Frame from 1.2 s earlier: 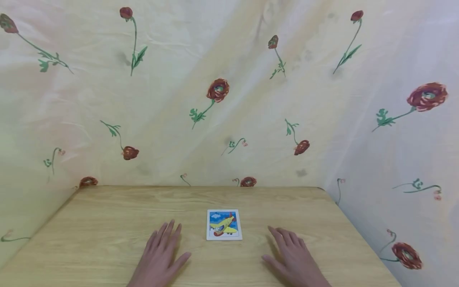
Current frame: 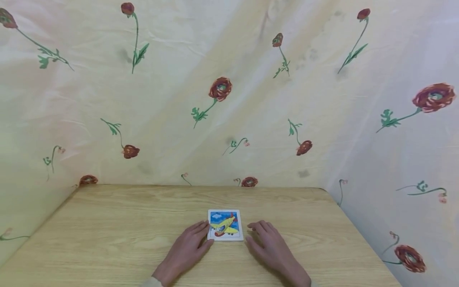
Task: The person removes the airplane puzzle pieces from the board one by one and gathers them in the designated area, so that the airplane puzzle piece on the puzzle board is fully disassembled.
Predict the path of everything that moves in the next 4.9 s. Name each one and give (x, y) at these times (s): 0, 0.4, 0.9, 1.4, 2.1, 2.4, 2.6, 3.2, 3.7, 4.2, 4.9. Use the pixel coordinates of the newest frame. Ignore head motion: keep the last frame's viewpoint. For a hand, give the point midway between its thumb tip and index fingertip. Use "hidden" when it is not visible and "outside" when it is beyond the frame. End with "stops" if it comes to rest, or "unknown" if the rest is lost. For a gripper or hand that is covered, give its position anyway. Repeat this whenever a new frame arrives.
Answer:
right hand: (254, 233) (246, 227) (231, 221) (224, 219) (221, 217) (221, 216) (220, 216) (221, 215) (222, 214) (222, 213) (227, 211)

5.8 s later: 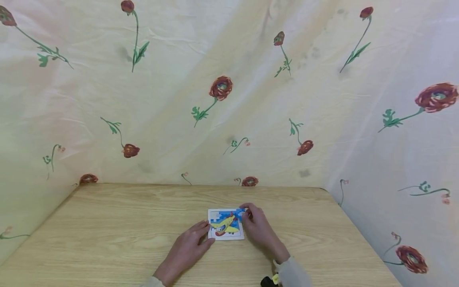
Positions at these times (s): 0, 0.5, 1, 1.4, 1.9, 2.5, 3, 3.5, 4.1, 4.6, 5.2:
blue puzzle piece with white cloud: (240, 214) (249, 215) (254, 216) stops
right hand: (249, 212) (258, 213) (262, 214) (263, 214) (263, 214) (263, 214) (262, 215) (262, 215) (251, 214) (236, 215) (231, 215)

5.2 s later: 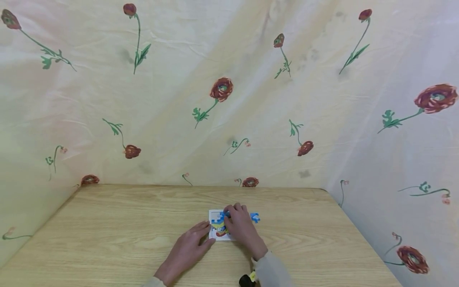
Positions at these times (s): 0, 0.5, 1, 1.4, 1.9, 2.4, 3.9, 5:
blue sky puzzle piece: (224, 215) (224, 215) (224, 215) (224, 214) (224, 215) (225, 213) (227, 213) (252, 213)
right hand: (231, 216) (230, 215) (230, 214) (229, 213) (230, 213) (231, 212) (235, 212) (262, 213)

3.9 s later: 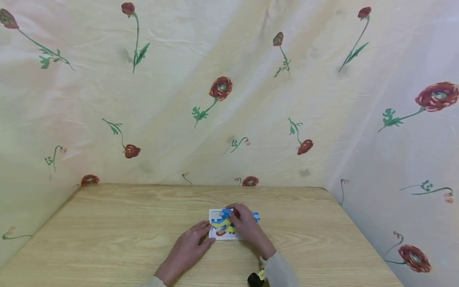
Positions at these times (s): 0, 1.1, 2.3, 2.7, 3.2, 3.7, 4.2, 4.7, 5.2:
blue sky puzzle piece: (227, 213) (253, 213) (269, 215) stops
right hand: (235, 212) (262, 213) (279, 214) (278, 215) (279, 215) (279, 216) (279, 215) (269, 214) (254, 214)

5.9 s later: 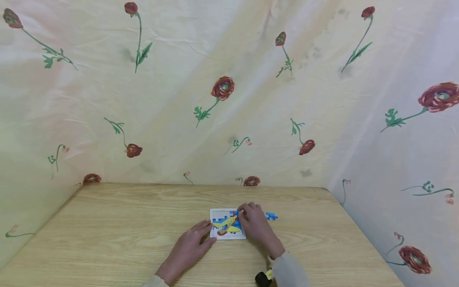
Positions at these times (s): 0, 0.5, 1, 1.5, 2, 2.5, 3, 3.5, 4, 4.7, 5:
puzzle piece with red airplane tail: (235, 214) (234, 214) (235, 214) (235, 212) (236, 211) (244, 211) (258, 212) (268, 213) (277, 214) (286, 216) (287, 216)
right hand: (246, 214) (245, 214) (245, 213) (244, 211) (244, 209) (252, 209) (266, 210) (276, 211) (285, 211) (294, 213) (295, 213)

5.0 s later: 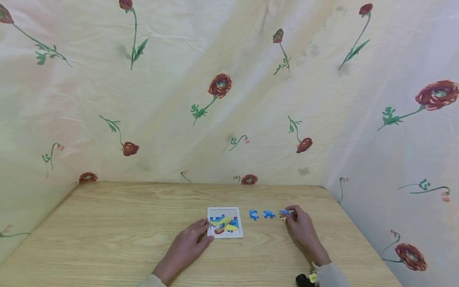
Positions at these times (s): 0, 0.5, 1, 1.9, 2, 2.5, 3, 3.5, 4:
right hand: (293, 212) (293, 213) (293, 213) (292, 212) (290, 211) (269, 212) (250, 214) (234, 216) (228, 219)

